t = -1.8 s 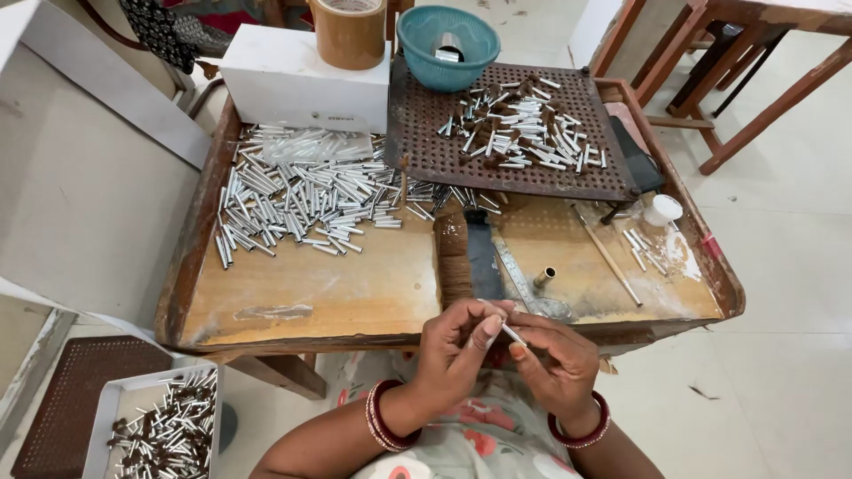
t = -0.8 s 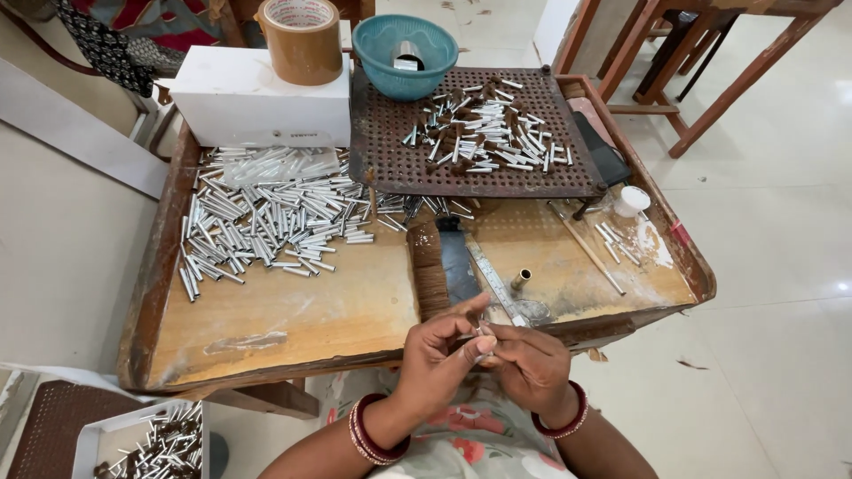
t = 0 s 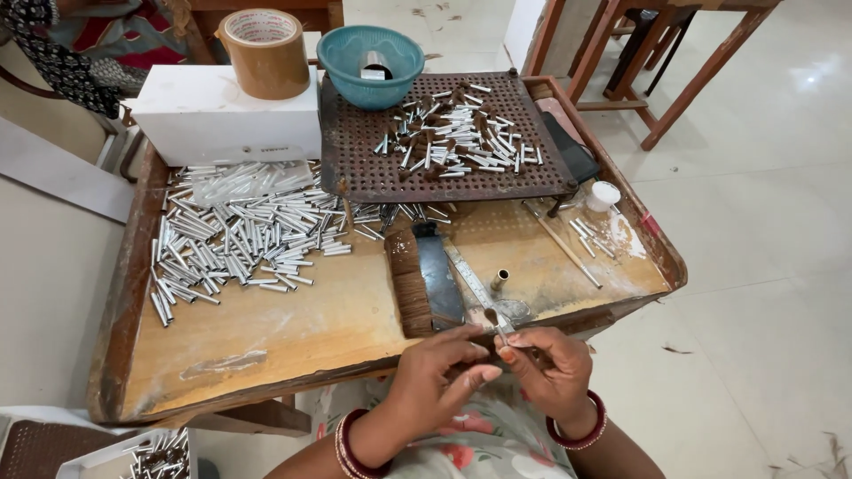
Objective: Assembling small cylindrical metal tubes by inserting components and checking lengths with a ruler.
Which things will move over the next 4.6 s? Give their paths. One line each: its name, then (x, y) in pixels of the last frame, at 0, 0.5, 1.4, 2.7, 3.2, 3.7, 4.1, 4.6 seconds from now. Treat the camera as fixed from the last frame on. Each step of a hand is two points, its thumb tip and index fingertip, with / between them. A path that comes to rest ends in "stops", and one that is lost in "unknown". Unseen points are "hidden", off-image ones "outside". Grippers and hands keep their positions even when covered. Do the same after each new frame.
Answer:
silver tube with brown bristles: (499, 330) (525, 322) (536, 333) (522, 373) (518, 368) hidden hidden hidden
left hand: (489, 374)/(478, 356) (493, 395)/(487, 370) (500, 391)/(486, 372) (494, 419)/(475, 410) (500, 424)/(484, 409) (356, 344)/(350, 314) (358, 349)/(345, 306) (408, 369)/(402, 352)
right hand: (508, 353)/(516, 341) (536, 346)/(544, 334) (545, 353)/(553, 345) (535, 386)/(530, 375) (533, 377)/(527, 366) (461, 250)/(464, 233) (420, 357)/(421, 346) (421, 351)/(428, 345)

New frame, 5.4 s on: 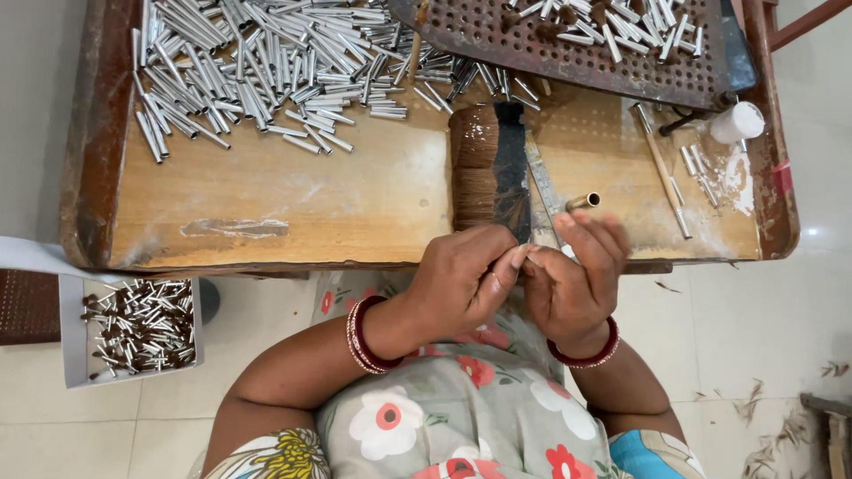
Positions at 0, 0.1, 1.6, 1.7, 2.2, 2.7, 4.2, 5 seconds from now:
small brass cylinder: (583, 202) (583, 202) (583, 202) (583, 202) (583, 202) (607, 206) (580, 193) (580, 193)
tuft of brown bristles: (527, 257) (536, 262) (605, 207) (600, 208) (600, 195) (611, 204) (604, 216) (590, 262)
left hand: (521, 255)/(511, 259) (526, 262)/(518, 266) (573, 217)/(611, 156) (569, 216)/(610, 157) (499, 184)/(484, 152) (453, 184)/(445, 200) (536, 227)/(527, 203) (571, 245)/(559, 258)
right hand: (526, 261)/(542, 251) (523, 267)/(537, 247) (607, 198)/(608, 199) (599, 208)/(604, 197) (575, 222)/(620, 175) (576, 204)/(600, 193) (629, 212)/(621, 212) (571, 253)/(584, 249)

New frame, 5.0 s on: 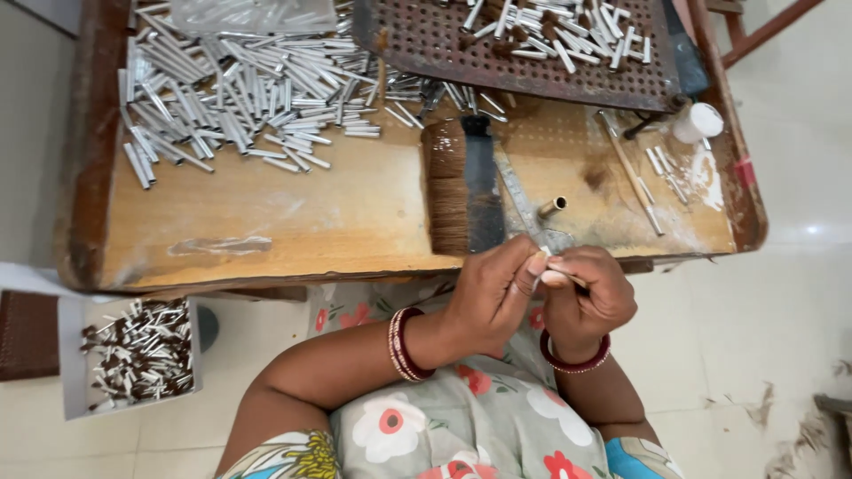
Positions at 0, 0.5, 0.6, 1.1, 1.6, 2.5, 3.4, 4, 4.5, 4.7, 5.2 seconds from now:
thin wooden rod with metal tips: (631, 173) (631, 173) (631, 173) (631, 173) (631, 173) (631, 173) (625, 149) (500, 250) (562, 194) (562, 181) (562, 181)
tuft of brown bristles: (562, 273) (564, 258) (561, 258) (546, 269) (541, 272) (545, 281) hidden hidden (446, 223) (485, 253) hidden
small silver tube: hidden hidden hidden (528, 265) (526, 270) (524, 280) (468, 230) (450, 218) (462, 231) (494, 259) (512, 287)
left hand: (541, 258)/(532, 271) (358, 136)/(365, 126) (361, 133)/(363, 122) (503, 273)/(514, 252) (500, 274)/(514, 258) (511, 287)/(518, 271) (468, 238)/(468, 228) (445, 224)/(450, 215) (465, 240)/(456, 241) (503, 272)/(493, 269) (493, 269)/(494, 266)
right hand: (544, 265)/(557, 260) (578, 254)/(583, 246) (576, 255)/(581, 246) (570, 269)/(557, 260) (542, 271)/(550, 264) (536, 347)/(559, 250) (638, 175)/(647, 171) (552, 264)/(561, 262) (589, 216)/(594, 205) (530, 275)/(540, 243) (512, 298)/(524, 283)

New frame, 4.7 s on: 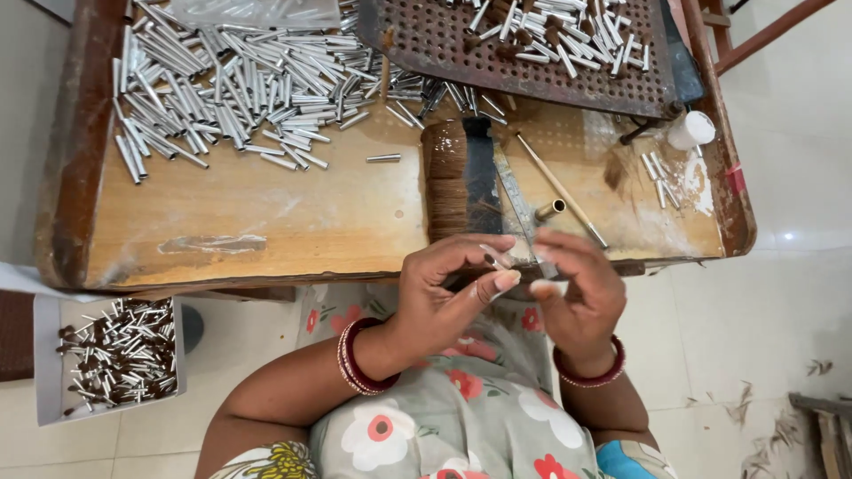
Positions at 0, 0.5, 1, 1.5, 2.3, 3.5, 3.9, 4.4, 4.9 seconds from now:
tuft of brown bristles: (489, 258) hidden hidden hidden (544, 282) hidden hidden hidden hidden
small silver tube: (498, 265) (514, 293) (508, 300) (527, 298) (554, 298) hidden hidden hidden hidden
tuft of brown bristles: hidden hidden hidden hidden hidden hidden hidden (438, 247) (491, 248)
left hand: (506, 278)/(497, 274) (497, 275)/(498, 272) (490, 270)/(494, 276) (518, 307)/(519, 298) (514, 333)/(512, 315) (459, 275)/(440, 190) (449, 257)/(427, 181) (433, 262)/(429, 232) (443, 261)/(436, 243)
right hand: (533, 282)/(543, 250) (514, 304)/(525, 289) (510, 316)/(523, 302) (527, 325)/(544, 306) (563, 311)/(564, 300) (543, 114)/(564, 84) (489, 245)/(498, 234) (447, 247)/(454, 245) (499, 247)/(508, 240)

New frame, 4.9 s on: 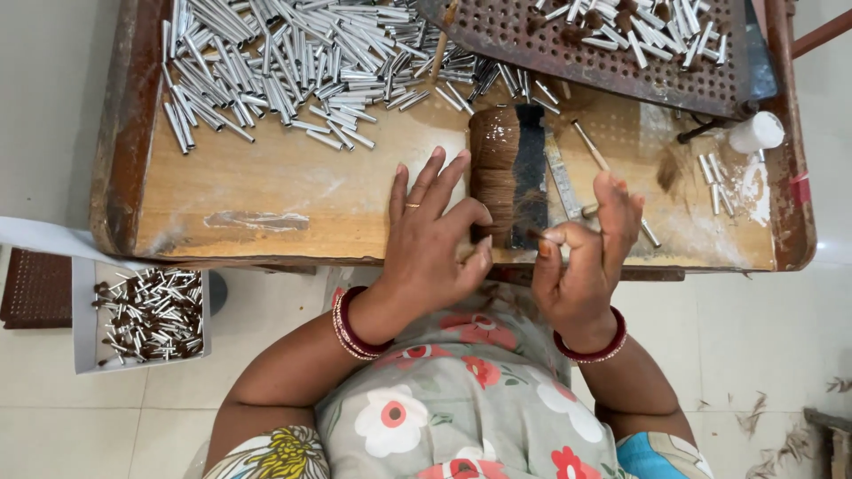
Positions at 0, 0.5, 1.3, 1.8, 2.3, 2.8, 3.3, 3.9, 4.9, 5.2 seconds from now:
small brass cylinder: (590, 210) (590, 210) (590, 210) (590, 210) (619, 204) (617, 201) (610, 196) (608, 197) (599, 191) (599, 191)
tuft of brown bristles: (535, 236) (559, 269) (621, 207) (617, 202) (627, 206) (621, 201) (614, 195) hidden (591, 259) (579, 265)
left hand: (484, 244)/(479, 225) (549, 262)/(540, 265) (591, 219)/(638, 158) (563, 198)/(575, 142) (486, 170)/(473, 167) (484, 174)/(471, 172) (477, 177)/(464, 159) (473, 182)/(459, 165) (585, 250)/(575, 259) (578, 263)/(570, 258)
right hand: (546, 235)/(554, 228) (537, 275)/(551, 253) (627, 206)/(627, 205) (584, 243)/(650, 185) (600, 205)/(619, 189) (586, 204)/(610, 199) (581, 206)/(604, 202) (606, 187)/(617, 189) (578, 271)/(589, 246) (583, 251)/(585, 251)

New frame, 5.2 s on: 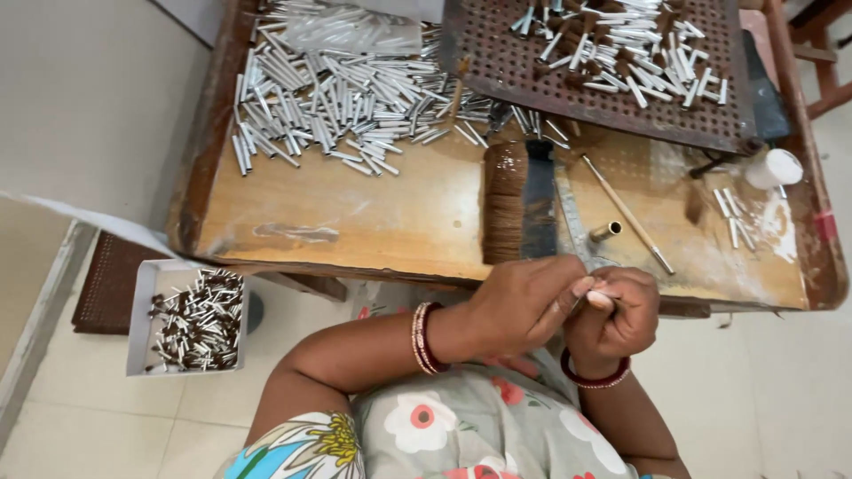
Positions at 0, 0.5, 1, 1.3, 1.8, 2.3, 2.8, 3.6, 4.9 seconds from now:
thin wooden rod with metal tips: (627, 214) (627, 214) (627, 214) (627, 214) (627, 214) (627, 214) (627, 214) (627, 214) (556, 268)
tuft of brown bristles: (588, 293) (625, 280) (627, 281) (622, 283) (600, 297) (594, 299) (590, 302) hidden hidden
small silver tube: hidden hidden hidden hidden (581, 311) (575, 292) (574, 295) (576, 300) (500, 226)
left hand: (584, 288)/(578, 285) (385, 140)/(392, 135) (392, 132)/(400, 114) (391, 118)/(397, 105) (580, 317)/(583, 309) (548, 288)/(561, 276) (544, 292)/(562, 280) (559, 303)/(561, 289) (502, 232)/(504, 233)
right hand: (592, 280)/(597, 282) (643, 285)/(648, 275) (639, 287)/(647, 278) (634, 285)/(640, 279) (622, 294)/(617, 287) (616, 299)/(604, 290) (583, 309)/(596, 296) (598, 377)/(622, 275) (590, 295)/(601, 290)

